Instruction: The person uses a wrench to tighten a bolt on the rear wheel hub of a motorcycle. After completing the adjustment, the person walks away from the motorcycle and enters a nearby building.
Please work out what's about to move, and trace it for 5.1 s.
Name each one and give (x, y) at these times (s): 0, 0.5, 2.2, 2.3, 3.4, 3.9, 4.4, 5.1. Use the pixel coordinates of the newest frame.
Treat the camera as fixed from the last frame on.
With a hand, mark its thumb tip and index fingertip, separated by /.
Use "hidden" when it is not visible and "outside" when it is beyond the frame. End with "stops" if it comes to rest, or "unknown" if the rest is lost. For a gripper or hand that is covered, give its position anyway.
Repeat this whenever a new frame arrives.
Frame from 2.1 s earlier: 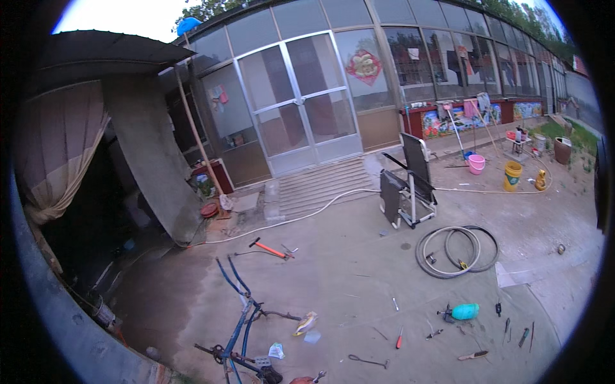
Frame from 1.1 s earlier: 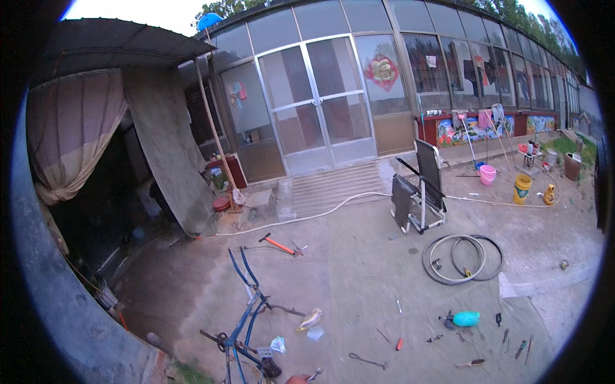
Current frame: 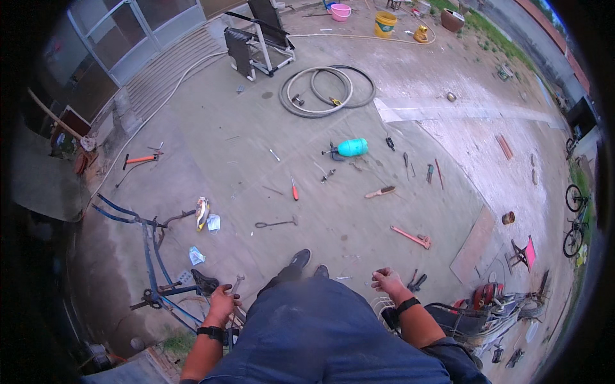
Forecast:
small silver wrench: (234, 287) (278, 252) (314, 206) (314, 206) (314, 206) (314, 206) hidden hidden
left hand: (231, 295)/(231, 286) (245, 264)/(242, 256) (232, 278)/(230, 274) (229, 273)/(230, 274) (202, 259)/(208, 262) (170, 244)/(179, 249) (148, 222)/(156, 228) (124, 156)/(130, 162)
right hand: (374, 274)/(374, 275) (375, 274)/(375, 275) (421, 237)/(383, 237) (429, 227)/(388, 221) (322, 218)/(324, 223) (277, 180)/(286, 189) (224, 132)/(234, 141) (188, 92)/(196, 100)

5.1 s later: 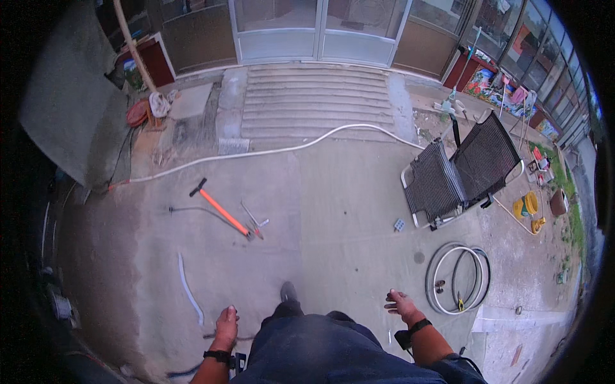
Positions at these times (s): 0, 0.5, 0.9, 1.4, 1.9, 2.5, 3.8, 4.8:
aluminium-framed screen door: (277, 27) (277, 27) (277, 27) (277, 27) (277, 27) outside outside outside
left hand: (230, 308)/(234, 310) (239, 204)/(241, 212) (257, 155)/(258, 166) (301, 51)/(297, 57) (315, 5)/(311, 7) outside outside (313, 6)/(307, 4)
right hand: (391, 290)/(388, 295) (386, 220)/(383, 231) (377, 136)/(375, 146) (387, 107)/(384, 117) (387, 68)/(386, 76) (377, 47)/(377, 55) (365, 31)/(363, 34) (369, 31)/(368, 33)

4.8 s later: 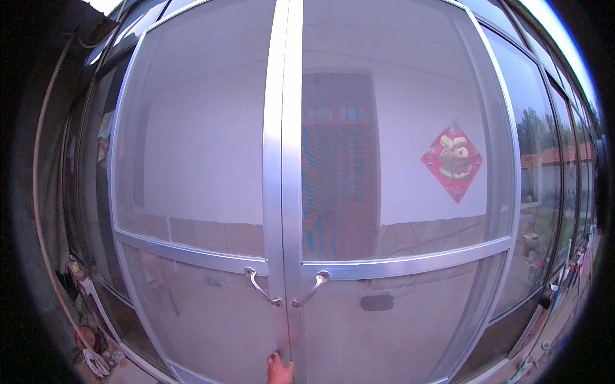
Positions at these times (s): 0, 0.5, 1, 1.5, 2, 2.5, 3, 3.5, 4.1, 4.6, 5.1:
aluminium-framed screen door: (197, 245) (198, 266) (106, 324) (84, 317) (93, 291) (122, 265) (122, 265) hidden hidden hidden hidden
aluminium-framed screen door: (404, 250) (404, 250) (404, 250) (323, 328) (380, 344) hidden hidden hidden hidden hidden hidden
left hand: (290, 361)/(280, 352) (276, 377)/(269, 373) unknown
right hand: outside outside outside outside (253, 357)/(255, 365) (278, 322)/(278, 331) (291, 313)/(290, 322) (291, 307)/(290, 317) (293, 284)/(292, 295) (310, 256)/(309, 264) (312, 231)/(310, 236)

